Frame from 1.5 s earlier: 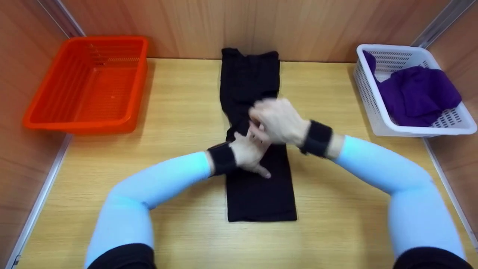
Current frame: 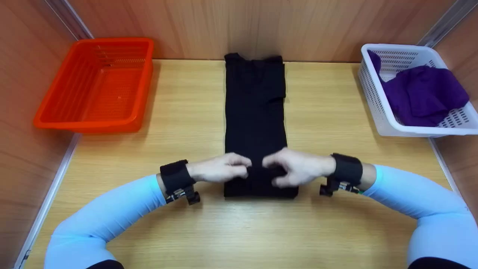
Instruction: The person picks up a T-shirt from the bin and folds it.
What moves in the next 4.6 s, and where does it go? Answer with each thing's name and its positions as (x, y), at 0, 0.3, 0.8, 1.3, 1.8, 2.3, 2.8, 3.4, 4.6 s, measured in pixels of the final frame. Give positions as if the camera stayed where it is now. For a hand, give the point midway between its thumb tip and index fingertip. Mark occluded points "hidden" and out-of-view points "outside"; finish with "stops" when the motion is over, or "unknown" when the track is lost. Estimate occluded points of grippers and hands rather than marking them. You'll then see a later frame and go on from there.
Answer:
black T-shirt: (256, 127) (257, 119) (256, 110) (256, 108) (256, 108) (256, 109) (263, 122) (271, 123) (268, 107)
left hand: (243, 178) (245, 142) (235, 105) (253, 132) (238, 145) (238, 153) (235, 169) (242, 128) (265, 104)
right hand: (267, 180) (264, 140) (267, 104) (252, 126) (274, 130) (270, 154) (283, 169) (295, 138) (259, 100)

